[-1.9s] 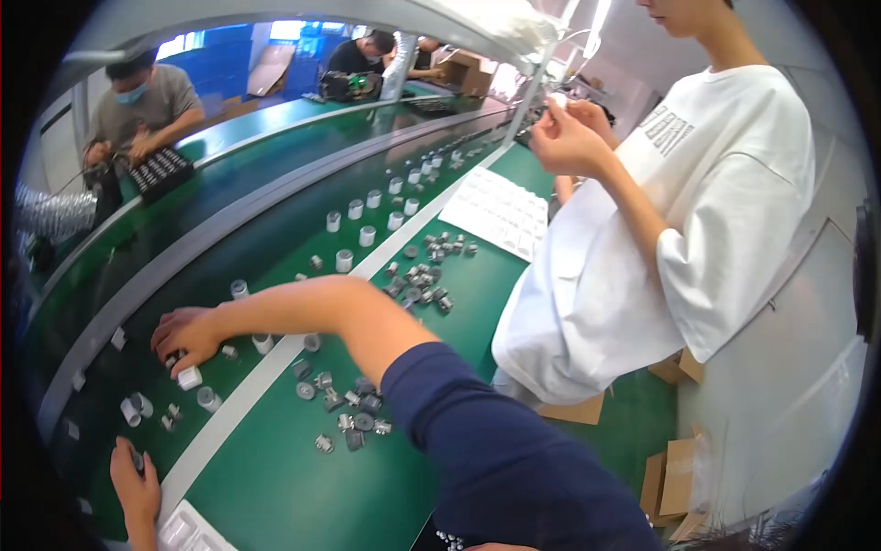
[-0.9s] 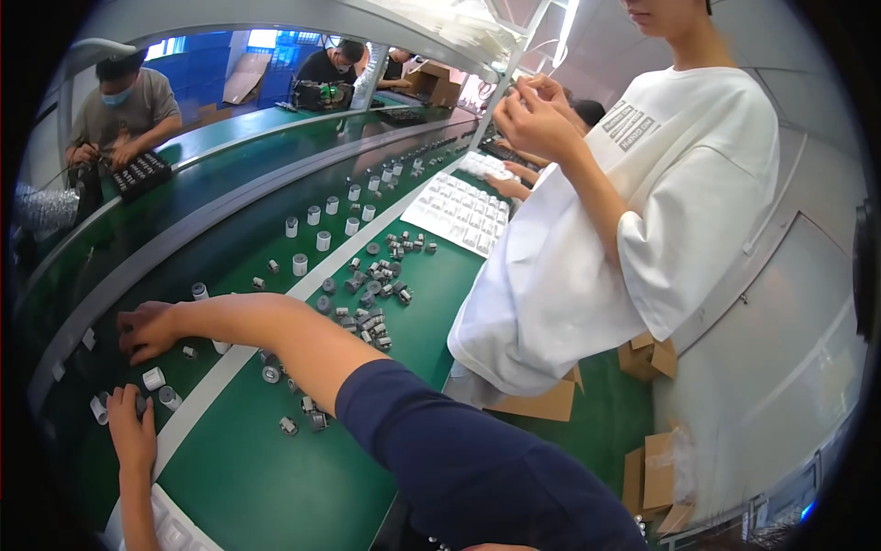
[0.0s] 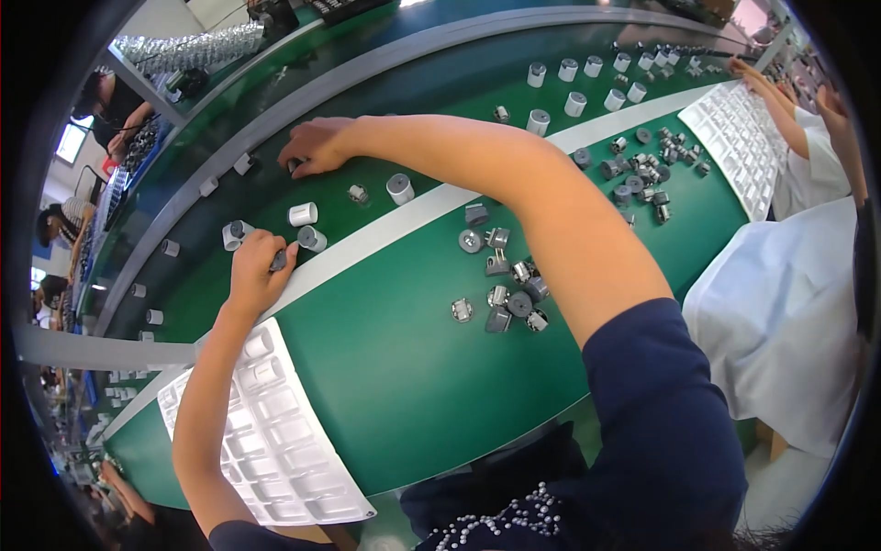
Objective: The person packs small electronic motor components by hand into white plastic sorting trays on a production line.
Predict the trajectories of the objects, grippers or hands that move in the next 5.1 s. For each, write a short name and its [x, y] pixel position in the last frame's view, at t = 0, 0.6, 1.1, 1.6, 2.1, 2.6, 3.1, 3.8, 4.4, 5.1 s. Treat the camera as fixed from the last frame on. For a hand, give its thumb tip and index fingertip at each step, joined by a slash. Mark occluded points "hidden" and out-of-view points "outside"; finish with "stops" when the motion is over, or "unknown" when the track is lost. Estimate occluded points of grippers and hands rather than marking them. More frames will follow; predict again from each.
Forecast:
grey plug insert: [278, 259] [276, 219] [414, 316] hidden hidden hidden hidden hidden hidden hidden
grey plug insert: [293, 165] [361, 289] [432, 277] hidden hidden hidden hidden hidden hidden hidden
grey plug insert: hidden hidden [273, 245] [269, 247] [200, 265] hidden hidden hidden hidden hidden
grey plug insert: hidden [355, 136] [355, 136] [319, 145] [329, 139] hidden hidden hidden hidden hidden
left hand: [292, 249]/[281, 249] [302, 202]/[297, 214] [436, 330]/[423, 291] [272, 251]/[264, 230] [190, 244]/[196, 239] [376, 254]/[376, 232] [429, 199]/[412, 185] [404, 261]/[393, 230] outside [491, 485]/[498, 467]
right hand: [294, 181]/[286, 171] [375, 306]/[359, 285] [400, 192]/[397, 167] [323, 158]/[319, 145] [324, 138]/[317, 135] [439, 144]/[422, 123] [406, 176]/[378, 157] [399, 144]/[406, 122] [413, 251]/[410, 213] [386, 322]/[369, 295]

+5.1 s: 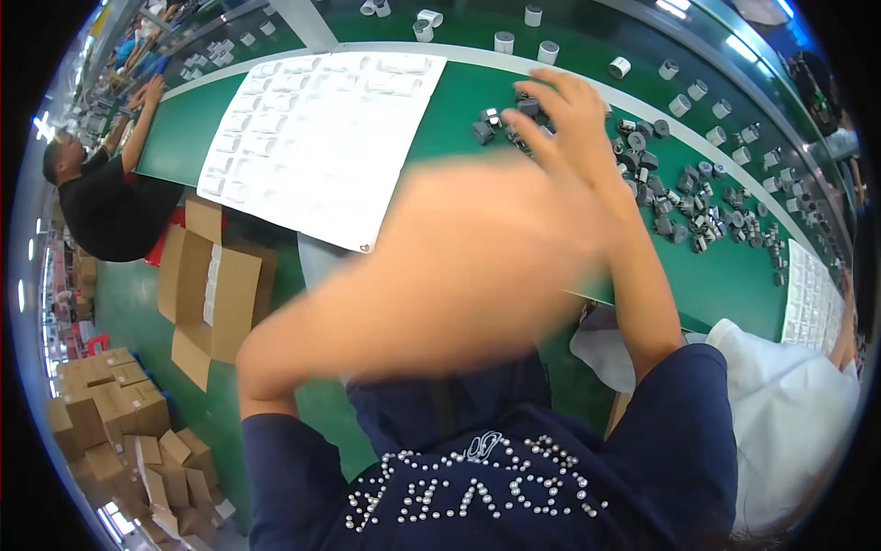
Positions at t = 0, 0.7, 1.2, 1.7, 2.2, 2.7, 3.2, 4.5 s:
white cylindrical shell: [368, 79] [351, 76] [406, 133] [429, 134] [434, 144] [440, 167] [438, 155] hidden
grey plug insert: hidden hidden [503, 97] [465, 115] [453, 152] [458, 167] [440, 165] hidden
left hand: [531, 266]/[555, 249] [378, 72]/[370, 52] [374, 128]/[401, 118] [403, 127]/[423, 112] [427, 143]/[435, 119] [438, 162]/[448, 146] [462, 175]/[466, 145] [396, 93]/[390, 68]
right hand: [527, 112]/[533, 86] [477, 152]/[465, 133] [515, 95]/[503, 80] [465, 126]/[462, 100] [452, 171]/[459, 132] [467, 189]/[467, 152] [446, 178]/[455, 146] [519, 75]/[534, 69]

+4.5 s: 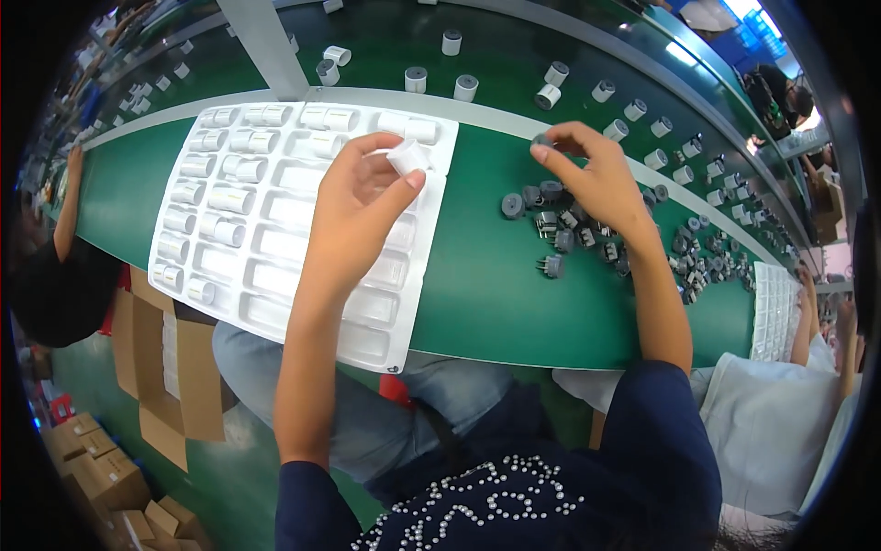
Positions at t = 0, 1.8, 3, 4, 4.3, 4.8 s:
white cylindrical shell: [407, 158] [434, 203] [459, 264] [609, 86] [557, 59] [557, 59]
white cylindrical shell: [421, 131] [421, 131] [421, 131] [421, 131] [419, 138] [503, 237]
grey plug insert: [542, 145] [459, 203] [461, 271] [544, 83] [557, 51] [557, 51]
left hand: [411, 179]/[397, 142] [430, 207]/[426, 179] [486, 281]/[493, 226] [408, 163]/[432, 131] [406, 153]/[418, 116] [468, 233]/[486, 213]
right hand: [540, 153]/[550, 141] [479, 220]/[465, 170] [462, 286]/[464, 243] [590, 82]/[600, 80] [635, 137]/[635, 130] [593, 142]/[580, 119]

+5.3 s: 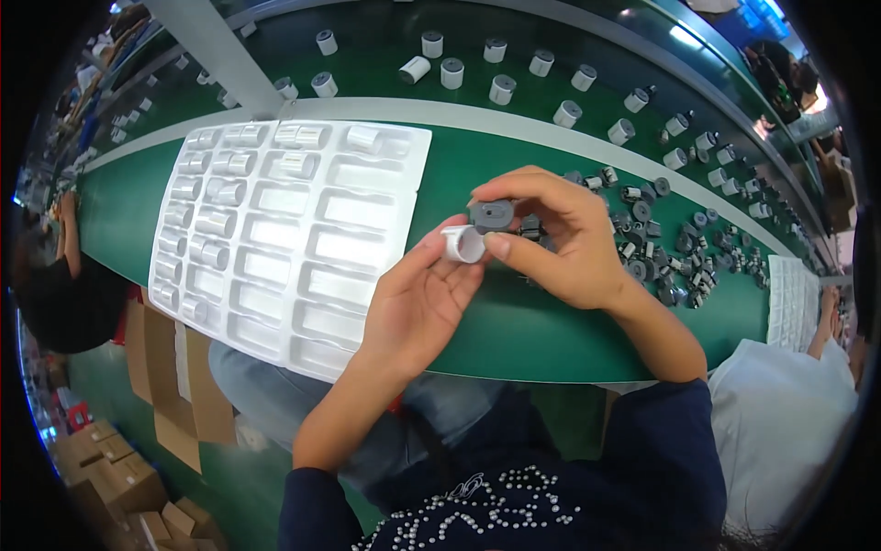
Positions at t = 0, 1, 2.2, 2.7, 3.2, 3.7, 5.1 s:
white cylindrical shell: [463, 244] [441, 245] [552, 71] [440, 46] stops
white cylindrical shell: [362, 139] [362, 139] [367, 137] [462, 189] [467, 205] [462, 201] [597, 100]
grey plug insert: [491, 214] [464, 256] [559, 58] [439, 34] stops
grey plug insert: hidden hidden hidden hidden [613, 110] [522, 170] [603, 89]
left hand: [428, 236]/[458, 223] [449, 260]/[445, 212] [372, 145]/[372, 119] [408, 173]/[445, 156] [437, 192]/[453, 189] [425, 198]/[445, 186] [327, 160]/[312, 113]
right hand: [499, 246]/[487, 196] [487, 274]/[475, 241] [543, 85]/[542, 63] [623, 127]/[626, 114] [635, 97]/[603, 84] [541, 160]/[500, 152] [590, 104]/[604, 69]

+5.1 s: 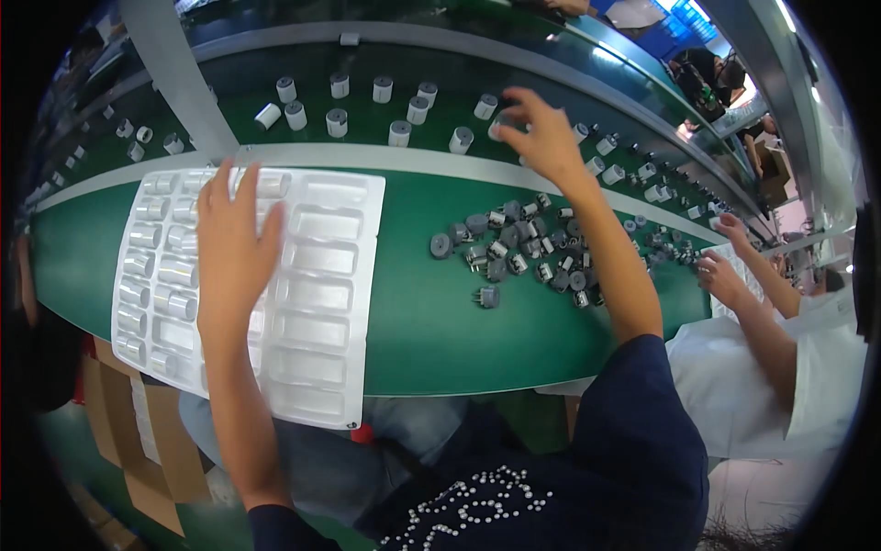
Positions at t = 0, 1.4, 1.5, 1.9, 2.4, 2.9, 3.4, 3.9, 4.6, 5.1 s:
white cylindrical shell: [500, 129] [464, 138] stops
white cylindrical shell: hidden [396, 244] [394, 244] [385, 256] [432, 249] [439, 246] [368, 261] [348, 273] [432, 101] [464, 106]
grey plug insert: [505, 120] [467, 129] stops
grey plug insert: hidden [412, 231] [391, 247] [365, 269] [468, 256] [467, 258] [345, 295] [318, 298] [437, 91] [467, 96]
left hand: [279, 209]/[262, 167] [386, 219]/[407, 214] [392, 220]/[407, 216] [402, 230]/[410, 231] [454, 254]/[438, 244] [457, 254]/[446, 230] [455, 260]/[443, 215] [462, 272]/[454, 232] [530, 504]/[651, 461] [154, 505]/[299, 354]
right hand: [494, 135]/[506, 102] [470, 227]/[463, 183] [462, 249]/[467, 191] [446, 275]/[444, 215] [464, 273]/[459, 230] [442, 271]/[437, 232] [438, 271]/[433, 239] [442, 264]/[432, 231] [447, 102]/[463, 83] [494, 133]/[494, 119]

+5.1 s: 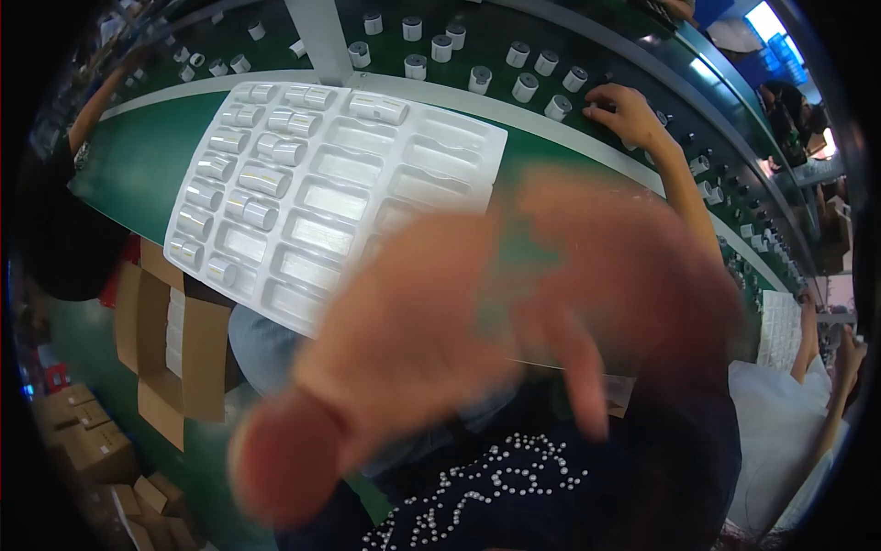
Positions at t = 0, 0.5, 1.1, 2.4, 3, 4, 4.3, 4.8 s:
white cylindrical shell: [391, 110] [445, 132] [549, 185] [568, 240] [564, 87] [574, 83] stops
white cylindrical shell: [363, 103] [363, 103] [363, 103] [363, 103] hidden [424, 126] [562, 194] [542, 189]
grey plug insert: hidden [624, 150] [606, 198] [579, 246] [570, 81] [579, 74] stops
grey plug insert: hidden hidden hidden hidden hidden [610, 146] [579, 223] [629, 198]
left hand: [290, 403]/[640, 231] [390, 123]/[400, 99] [520, 179]/[535, 149] [595, 247]/[587, 215] [372, 147]/[398, 114] [419, 121]/[429, 91] [530, 191]/[554, 179] [546, 199]/[550, 163]
right hand: [591, 107]/[593, 94] [644, 148]/[616, 125] [596, 222]/[618, 165] [570, 266]/[585, 231] [575, 96]/[569, 71] [633, 125]/[600, 126] [598, 193]/[564, 190] [634, 202]/[614, 178]

